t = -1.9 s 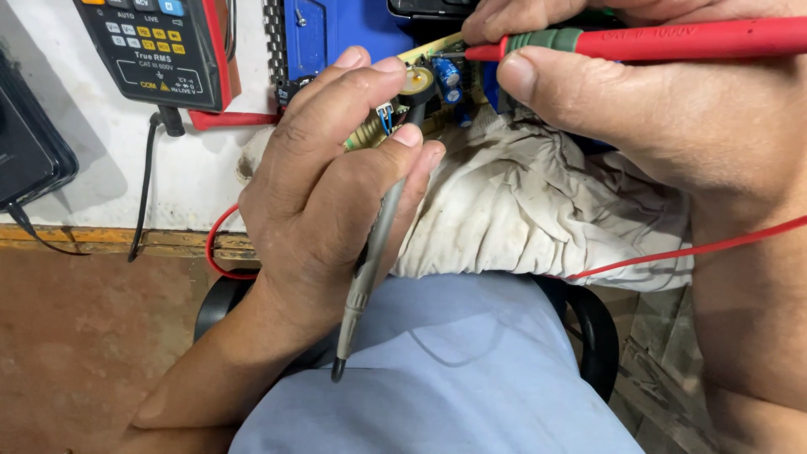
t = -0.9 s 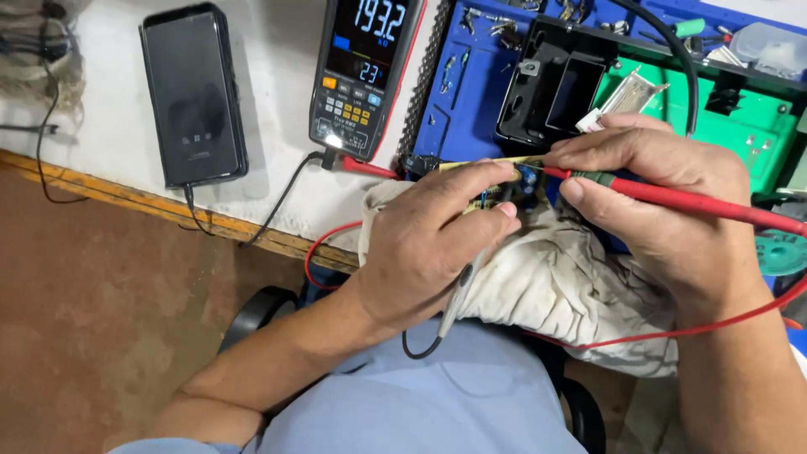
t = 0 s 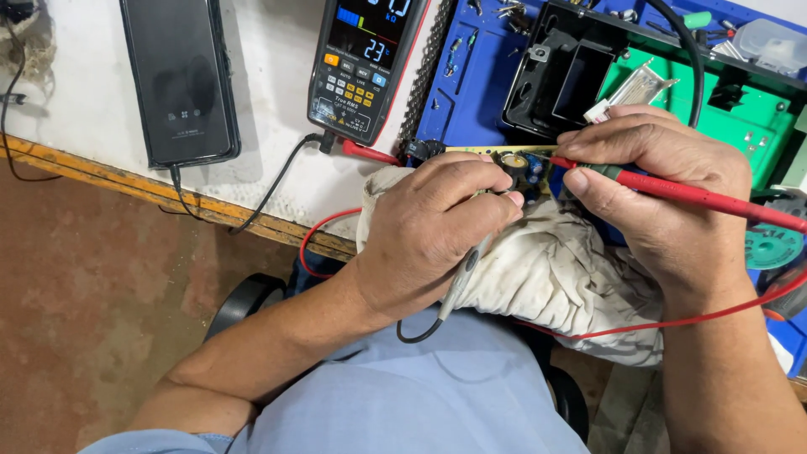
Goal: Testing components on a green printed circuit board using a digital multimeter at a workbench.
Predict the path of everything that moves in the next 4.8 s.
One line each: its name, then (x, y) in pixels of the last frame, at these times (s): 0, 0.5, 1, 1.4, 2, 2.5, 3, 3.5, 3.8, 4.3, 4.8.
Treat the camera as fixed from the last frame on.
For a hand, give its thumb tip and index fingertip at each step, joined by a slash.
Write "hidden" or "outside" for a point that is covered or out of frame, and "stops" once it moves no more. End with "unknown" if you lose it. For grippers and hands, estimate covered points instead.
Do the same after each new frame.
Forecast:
red multimeter probe: (675, 190) (672, 191) (669, 193) (663, 201) (652, 227) (664, 224) (668, 232) (669, 232) (667, 232) (668, 234) (637, 268)
gray multimeter probe: (468, 262) (467, 263) (466, 263) (468, 258) (452, 258) (313, 200) (324, 187) (325, 186) (328, 185) (329, 187) (431, 252)
left hand: (515, 204)/(514, 201) (514, 203)/(511, 202) (514, 204)/(511, 203) (516, 204)/(510, 200) (517, 212)/(507, 199) (342, 147)/(338, 98) (354, 127)/(349, 83) (351, 126)/(346, 79) (355, 128)/(348, 82) (358, 130)/(347, 83) (506, 210)/(500, 157)
right hand: (564, 172)/(573, 159) (563, 172)/(569, 157) (563, 172)/(570, 162) (560, 172)/(564, 159) (559, 187)/(569, 179) (602, 189)/(604, 163) (619, 203)/(613, 149) (615, 206)/(611, 151) (614, 204)/(613, 152) (611, 205)/(611, 154) (566, 210)/(588, 194)

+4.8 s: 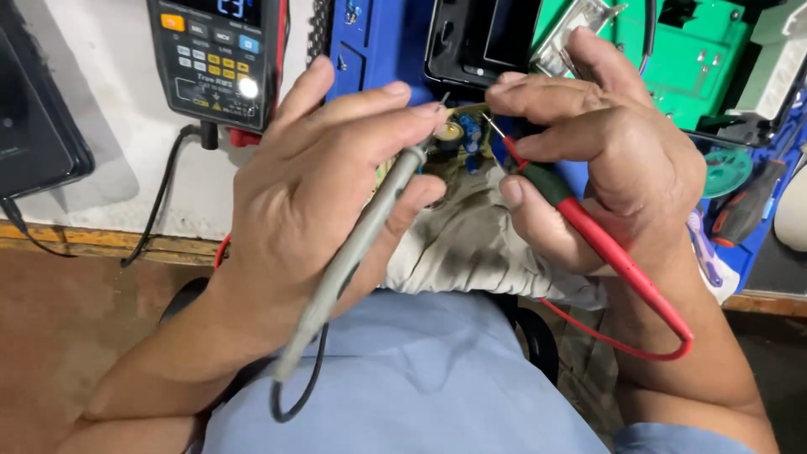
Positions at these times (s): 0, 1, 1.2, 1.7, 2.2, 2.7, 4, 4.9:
red multimeter probe: (593, 233) (615, 192) (619, 195) (621, 198) (604, 197) (605, 199) (509, 267) (507, 270)
gray multimeter probe: (353, 250) (413, 279) (418, 282) (424, 284) (420, 297) (418, 300) (371, 142) (372, 127)
green printed circuit board: (456, 134) (453, 145) (452, 145) (452, 146) (444, 153) (447, 153) (445, 179) (440, 187)
left hand: (436, 186)/(420, 120) (457, 192)/(466, 190) (452, 180)/(469, 180) (464, 181)/(473, 177) (445, 201)/(461, 188) (450, 208)/(462, 189) (456, 129)/(437, 106) (455, 141)/(436, 123)
right hand: (508, 175)/(532, 152) (499, 147)/(508, 140) (500, 149)/(507, 138) (499, 154)/(511, 139) (488, 169)/(492, 156) (491, 162)/(492, 150) (452, 188)/(478, 191) (456, 193)/(478, 195)

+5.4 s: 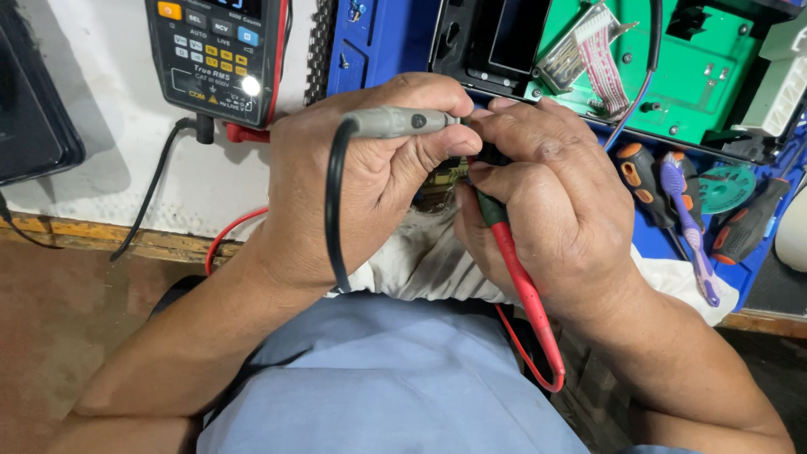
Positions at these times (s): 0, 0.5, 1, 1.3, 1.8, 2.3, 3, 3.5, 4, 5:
red multimeter probe: (512, 256) (506, 265) (509, 270) (586, 272) (687, 245) (607, 241) (530, 270) (574, 286) (564, 304) (559, 297)
gray multimeter probe: (403, 122) (430, 144) (438, 147) (403, 146) (370, 177) (358, 253) (376, 281) (379, 284) (375, 287) (376, 294)
green printed circuit board: (448, 177) (449, 183) (450, 186) (461, 184) (499, 162) (490, 179) (474, 186) (474, 182) (473, 180) (467, 177)
left hand: (471, 134)/(463, 107) (475, 149)/(466, 125) (444, 128)/(462, 122) (473, 154)/(457, 126) (480, 164)/(470, 133) (468, 221)/(463, 174) (439, 249)/(437, 225) (438, 234)/(432, 225) (435, 225)/(433, 229) (443, 236)/(445, 242)
right hand: (466, 180)/(483, 179) (468, 176)/(478, 186) (465, 182)/(478, 187) (498, 204)/(507, 188) (611, 170)/(607, 131) (514, 178)/(522, 147) (506, 196)/(512, 209) (577, 314)/(544, 220) (512, 272)/(529, 250) (504, 266)/(516, 253)

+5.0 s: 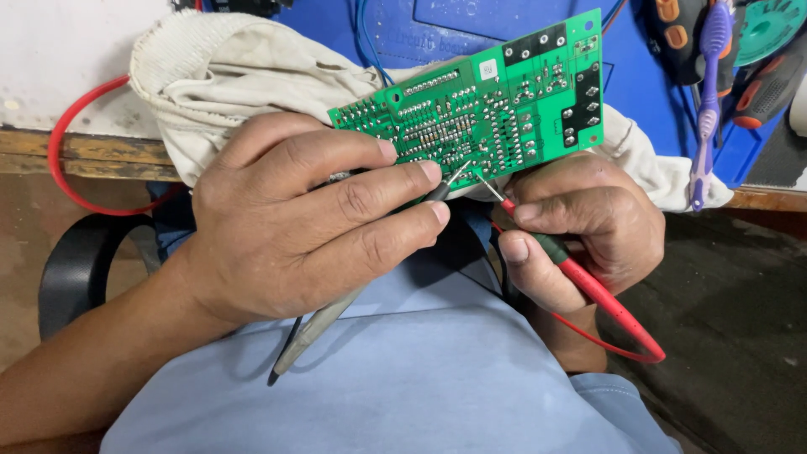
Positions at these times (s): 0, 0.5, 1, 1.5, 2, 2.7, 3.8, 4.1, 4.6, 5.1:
red multimeter probe: (581, 279) (594, 273) (602, 270) (616, 264) (655, 293) (649, 301) (587, 275) (588, 274) (574, 272) (586, 276)
gray multimeter probe: (347, 300) (346, 298) (344, 297) (347, 298) (299, 228) (218, 125) (336, 300) (337, 298) (339, 300) (351, 310)
green printed circuit board: (472, 116) (471, 114) (466, 114) (465, 111) (499, 92) (508, 21) (447, 102) (444, 102) (435, 105) (434, 105)
left hand: (435, 209)/(437, 217) (438, 212)/(439, 216) (431, 208)/(432, 215) (431, 200)/(427, 216) (402, 124)/(388, 96) (377, 8)/outside (406, 206)/(415, 209) (409, 203)/(410, 213) (408, 205)/(406, 219) (430, 206)/(435, 223)
right hand: (510, 233)/(528, 218) (525, 224)/(549, 210) (528, 209)/(549, 202) (535, 199)/(558, 192) (591, 243)/(603, 210) (568, 253)/(595, 224) (517, 220)/(529, 201) (521, 218)/(527, 202) (509, 213)/(519, 205) (523, 228)/(531, 205)

